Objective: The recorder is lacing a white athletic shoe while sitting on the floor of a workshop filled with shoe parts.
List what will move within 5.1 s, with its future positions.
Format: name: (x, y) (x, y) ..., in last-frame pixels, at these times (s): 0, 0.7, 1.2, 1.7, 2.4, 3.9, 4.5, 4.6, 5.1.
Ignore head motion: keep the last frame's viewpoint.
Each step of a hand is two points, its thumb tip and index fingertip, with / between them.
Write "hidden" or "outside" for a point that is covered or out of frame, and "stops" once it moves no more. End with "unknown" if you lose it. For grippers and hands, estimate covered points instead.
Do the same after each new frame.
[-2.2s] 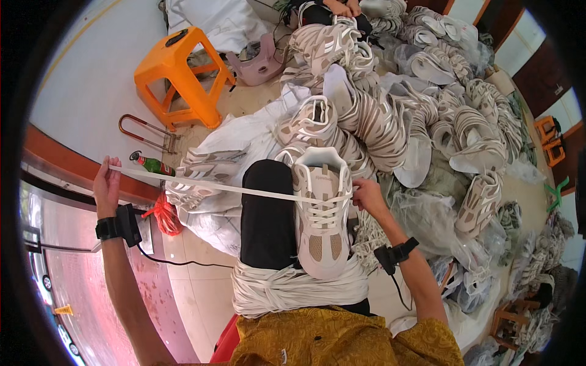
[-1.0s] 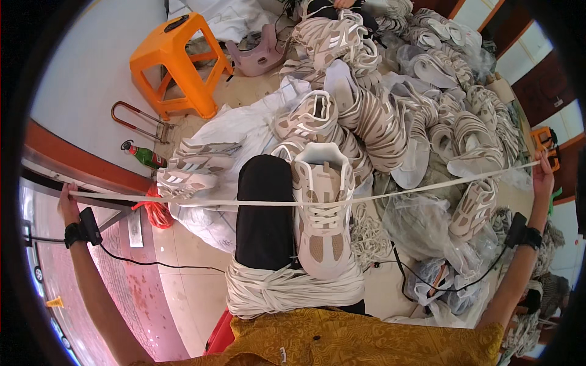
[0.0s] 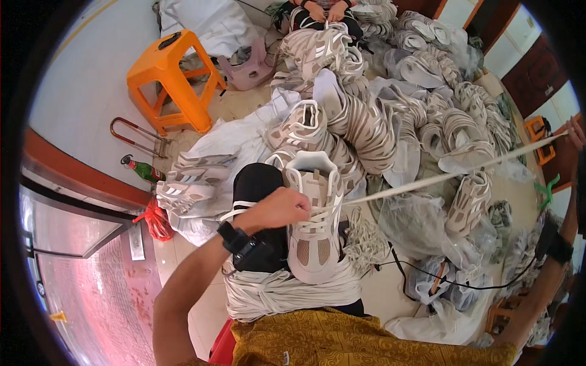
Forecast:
white flat shoelace: (318, 213) (314, 211) (307, 207) (312, 212) (307, 216) (319, 214) (314, 213) (318, 207) (311, 206)
left hand: (304, 216)/(301, 214) (265, 168)/(271, 168) (70, 201)/(69, 194) (177, 174)/(184, 171) (292, 212)/(292, 210) (318, 199)/(318, 199) (304, 200)/(301, 203) (247, 168)/(255, 171) (132, 148)/(138, 135)
right hand: (569, 129)/(568, 118) (537, 151)/(539, 154) (529, 156)/(532, 152) (447, 157)/(441, 150) (313, 218)/(306, 209) (331, 210)/(334, 211) (332, 199)/(326, 182) (332, 204)/(325, 186) (433, 138)/(426, 139)

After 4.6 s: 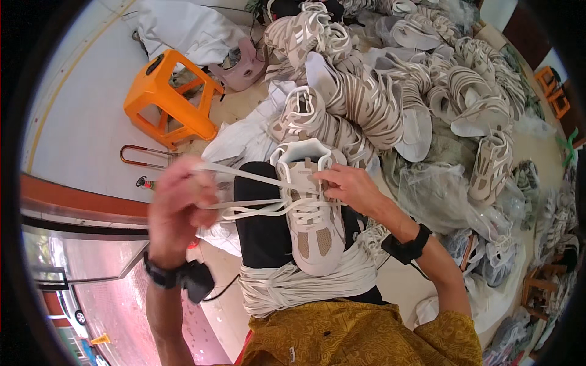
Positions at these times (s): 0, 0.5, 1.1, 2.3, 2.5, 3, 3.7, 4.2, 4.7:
white flat shoelace: (303, 201) (300, 200) (310, 202) (316, 194) (309, 195) (307, 197) stops
left hand: (206, 181)/(214, 182) (132, 177)/(136, 164) (184, 179)/(185, 169) (289, 208)/(290, 203) (283, 207)/(281, 203) (283, 195)/(275, 191) (240, 183)/(240, 183) (259, 182)/(258, 180) (265, 181)/(262, 180)
right hand: (329, 192)/(318, 175) (428, 101)/(420, 104) (442, 138)/(447, 136) (337, 175)/(342, 170) (343, 172)/(342, 168) (329, 195)/(331, 191) (338, 188)/(340, 187) (325, 196)/(323, 194) (324, 205)/(325, 203)

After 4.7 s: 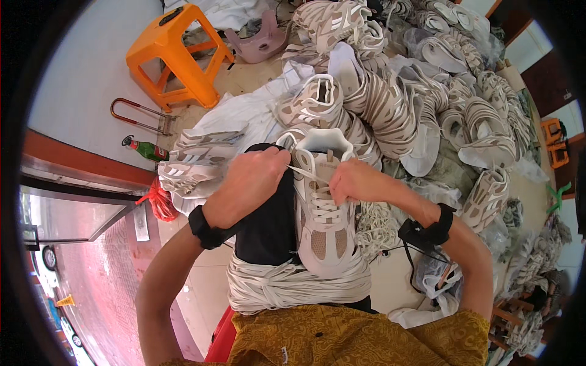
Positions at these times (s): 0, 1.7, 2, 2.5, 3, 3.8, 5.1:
white flat shoelace: (321, 191) (325, 193) (328, 197) (323, 195) (326, 196) (327, 198) (336, 198)
left hand: (282, 167)/(279, 164) (272, 134)/(280, 126) (290, 155)/(289, 140) (307, 195)/(312, 189) (308, 194)/(314, 188) (313, 198)/(321, 194) (336, 193)/(333, 199)
right hand: (341, 205)/(341, 203) (402, 168)/(398, 166) (397, 130)/(392, 119) (337, 198)/(338, 191) (343, 205)/(342, 198) (345, 222)/(349, 211) (354, 185)/(358, 185)

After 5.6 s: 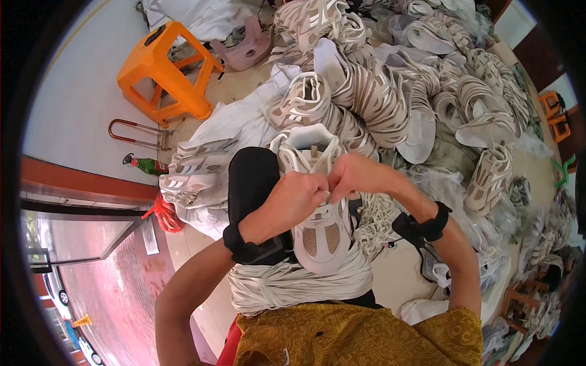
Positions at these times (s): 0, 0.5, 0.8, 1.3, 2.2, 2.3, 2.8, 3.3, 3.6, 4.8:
white flat shoelace: (324, 199) (318, 196) (316, 193) (317, 189) (308, 192) (308, 193) (317, 192) stops
left hand: (324, 194)/(322, 189) (305, 173)/(309, 167) (294, 166)/(300, 160) (272, 158)/(280, 150) (295, 185)/(304, 176) (296, 185)/(306, 177) (303, 202)/(311, 194) (303, 199)/(306, 192) (303, 201)/(308, 192) (301, 193)/(304, 182)
right hand: (338, 201)/(340, 197) (349, 195)/(346, 188) (345, 194)/(344, 189) (341, 190)/(336, 183) (320, 199)/(321, 196) (318, 205)/(320, 202) (338, 194)/(336, 190) (334, 188)/(334, 182) (342, 192)/(338, 185) (339, 195)/(340, 192)

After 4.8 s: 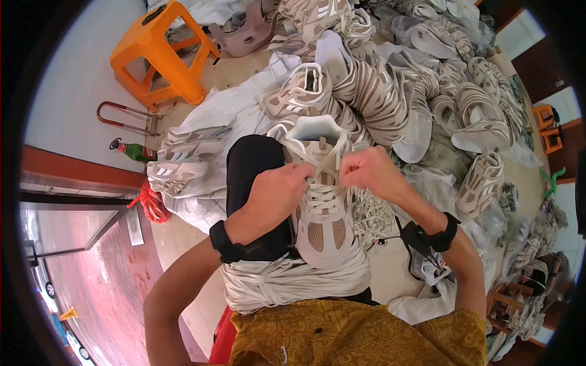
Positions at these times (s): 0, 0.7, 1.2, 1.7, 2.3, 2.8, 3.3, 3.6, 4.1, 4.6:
left hand: (304, 186)/(309, 175) (315, 191)/(313, 186) (319, 197)/(318, 190) (302, 172)/(315, 161) (267, 156)/(276, 146) (299, 132)/(301, 131) (294, 152)/(297, 140) (309, 184)/(314, 177) (322, 196)/(325, 188) (318, 161)/(323, 157)
right hand: (345, 190)/(346, 187) (338, 193)/(339, 186) (341, 194)/(345, 193) (348, 189)/(354, 188) (348, 174)/(349, 170) (338, 177)/(334, 165) (334, 189)/(337, 182) (339, 194)/(339, 189) (346, 192)/(351, 186) (342, 189)/(345, 186)

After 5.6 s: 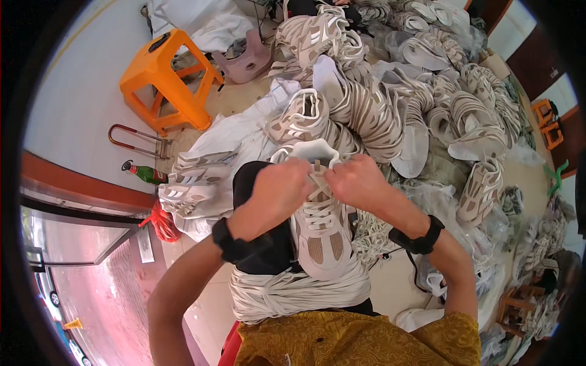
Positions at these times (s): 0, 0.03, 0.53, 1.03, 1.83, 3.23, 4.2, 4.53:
white flat shoelace: (319, 203) (318, 206) (313, 206) (313, 208) (313, 207) (312, 211) (317, 215) (320, 216)
left hand: (312, 178)/(310, 168) (319, 187)/(314, 175) (156, 89)/(166, 87) (88, 156)/(94, 153) (173, 156)/(178, 139) (299, 197)/(301, 196) (308, 201)/(312, 195) (316, 205)/(320, 193)
right hand: (330, 180)/(336, 178) (330, 178)/(336, 177) (304, 164)/(298, 155) (376, 121)/(364, 120) (497, 133)/(495, 123) (324, 205)/(325, 200) (324, 201)/(327, 198) (328, 207)/(327, 199)

